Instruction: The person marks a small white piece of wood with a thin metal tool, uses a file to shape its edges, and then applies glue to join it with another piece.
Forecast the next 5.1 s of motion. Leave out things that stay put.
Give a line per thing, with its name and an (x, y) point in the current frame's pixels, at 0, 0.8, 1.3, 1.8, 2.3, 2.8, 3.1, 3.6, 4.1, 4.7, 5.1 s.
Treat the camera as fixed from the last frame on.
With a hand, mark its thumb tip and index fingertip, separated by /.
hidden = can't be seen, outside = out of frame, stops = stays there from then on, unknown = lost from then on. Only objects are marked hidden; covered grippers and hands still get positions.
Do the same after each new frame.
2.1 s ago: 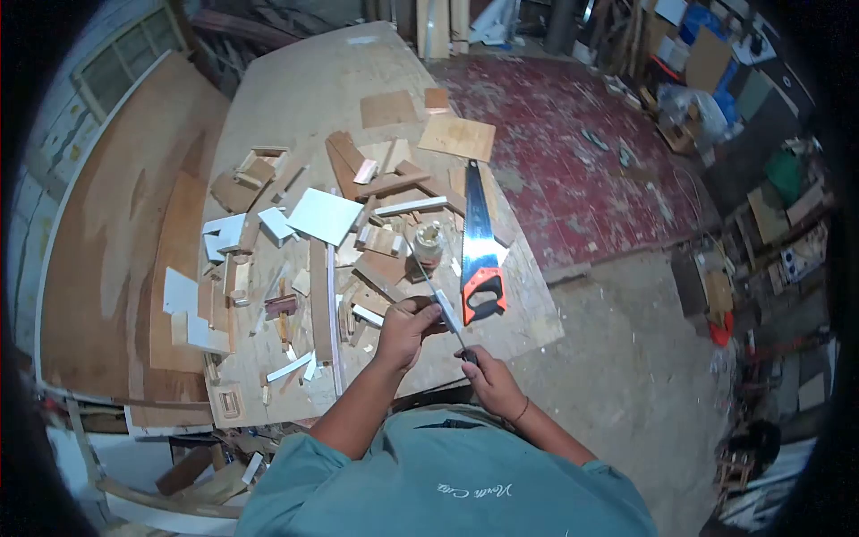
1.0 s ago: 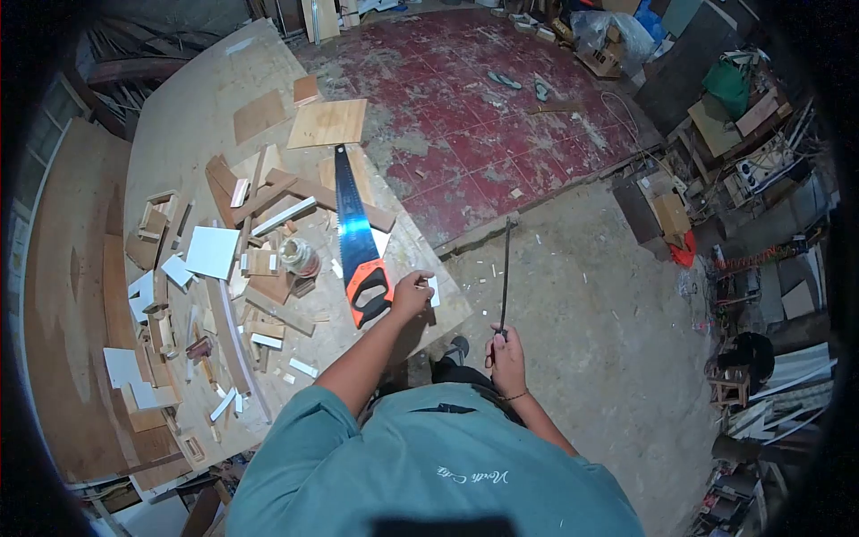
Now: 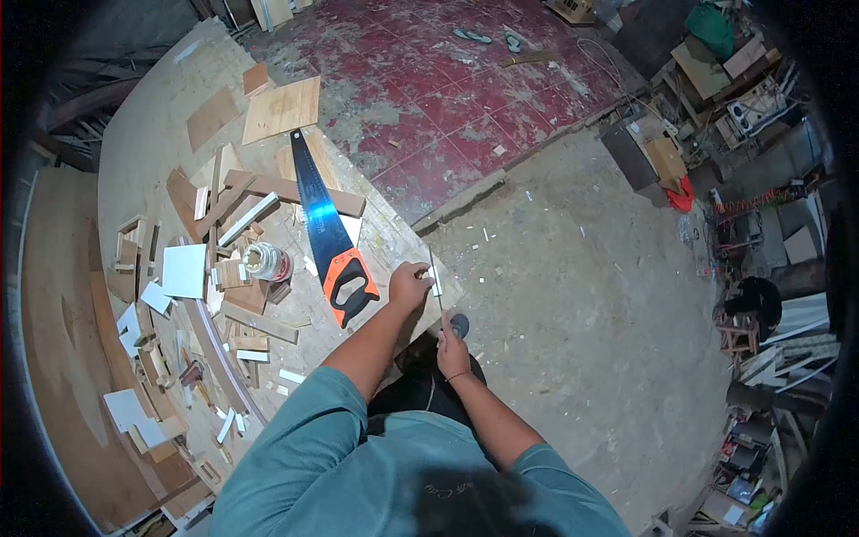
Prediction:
long metal file with black handle: (438, 289) (439, 291) (440, 295) (441, 295) (439, 286) (437, 280) (435, 272) (437, 290) (438, 292) (436, 271) (469, 344)
right hand: (442, 334)/(445, 311) (442, 336)/(445, 311) (436, 335)/(443, 312) (439, 335)/(444, 311) (438, 330)/(443, 304) (436, 327)/(442, 302) (438, 324)/(441, 297) (437, 333)/(442, 309) (438, 334)/(444, 311) (435, 315)/(440, 291) (462, 390)/(471, 368)

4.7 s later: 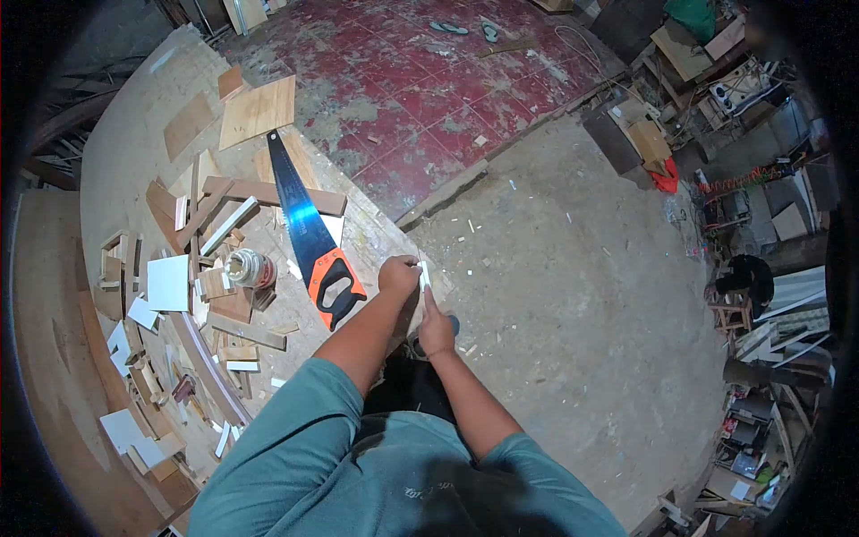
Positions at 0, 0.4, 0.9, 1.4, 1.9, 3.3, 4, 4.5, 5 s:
small white wood piece: (424, 275) (424, 276) (424, 279) (404, 310) (356, 352) (459, 274) (442, 266) (424, 257) (422, 256)
long metal file with black handle: (423, 266) (461, 339) (470, 327) (487, 325) (347, 253) (427, 196) (418, 201) (404, 224) (407, 220)
left hand: (419, 269)/(415, 262) (418, 270)/(417, 264) (425, 301)/(418, 262) (413, 340)/(398, 285) (375, 382)/(343, 325) (465, 275)/(447, 265) (428, 257)/(404, 242) (427, 281)/(401, 250) (433, 275)/(413, 247)
right hand: (425, 312)/(428, 287) (458, 387)/(466, 364) (465, 381)/(475, 357) (479, 375)/(471, 376) (359, 375)/(372, 353) (470, 277)/(459, 268) (451, 278)/(445, 261) (429, 266)/(433, 256) (429, 258)/(432, 251)

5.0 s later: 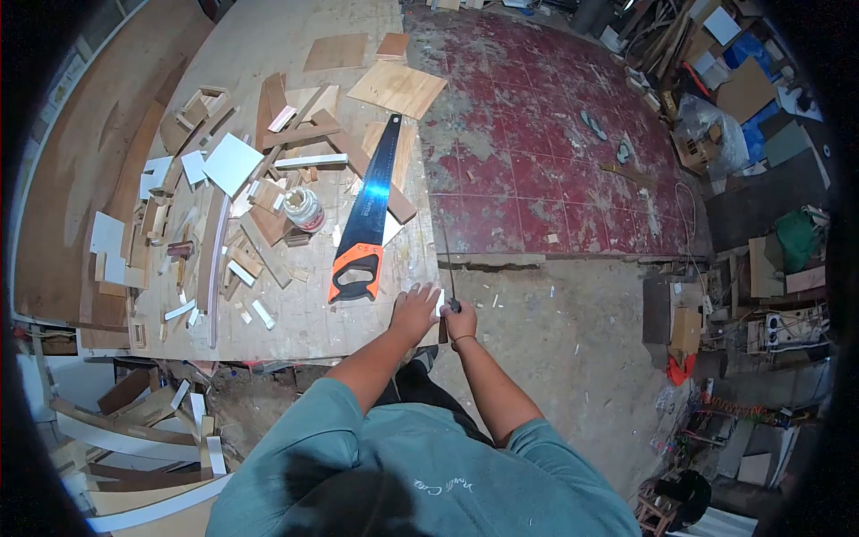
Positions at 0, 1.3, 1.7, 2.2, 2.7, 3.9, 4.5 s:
long metal file with black handle: (450, 266) (449, 308) (448, 313) (449, 306) (443, 302) (448, 309) (452, 313)
right hand: (444, 307)/(450, 303) (453, 352)/(456, 330) (451, 351)/(453, 329) (457, 334)/(456, 319) (442, 313)/(443, 303) (453, 329)/(451, 318) (458, 334)/(458, 320)

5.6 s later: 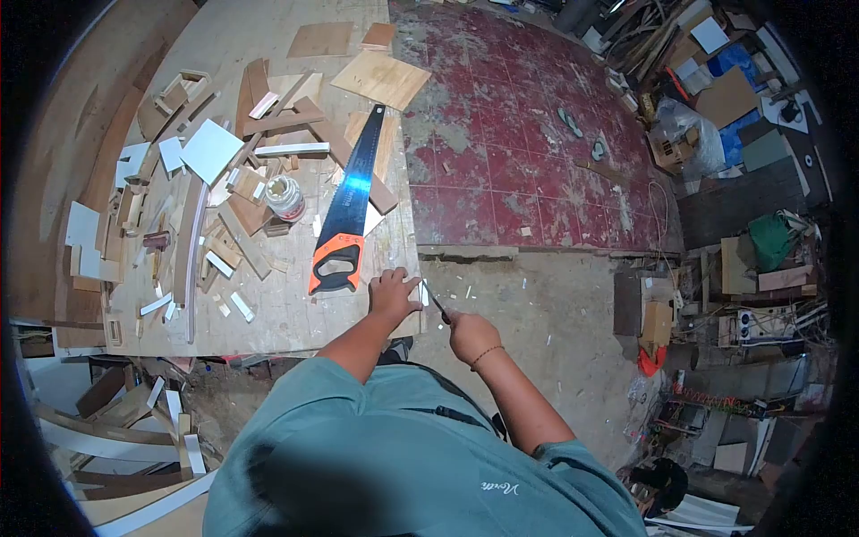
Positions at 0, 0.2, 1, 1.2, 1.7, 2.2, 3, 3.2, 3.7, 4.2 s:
long metal file with black handle: (436, 303) (418, 304) (435, 310) (436, 308) (434, 301) (433, 300) (426, 297) (428, 293) stops
right hand: (458, 326)/(449, 317) (433, 318)/(421, 311) (445, 349)/(443, 326) (449, 339)/(443, 324) (448, 335)/(444, 323) (450, 336)/(443, 324) (428, 309)/(427, 301) (431, 301)/(427, 296) (429, 300)/(424, 291) (426, 294)/(422, 288)

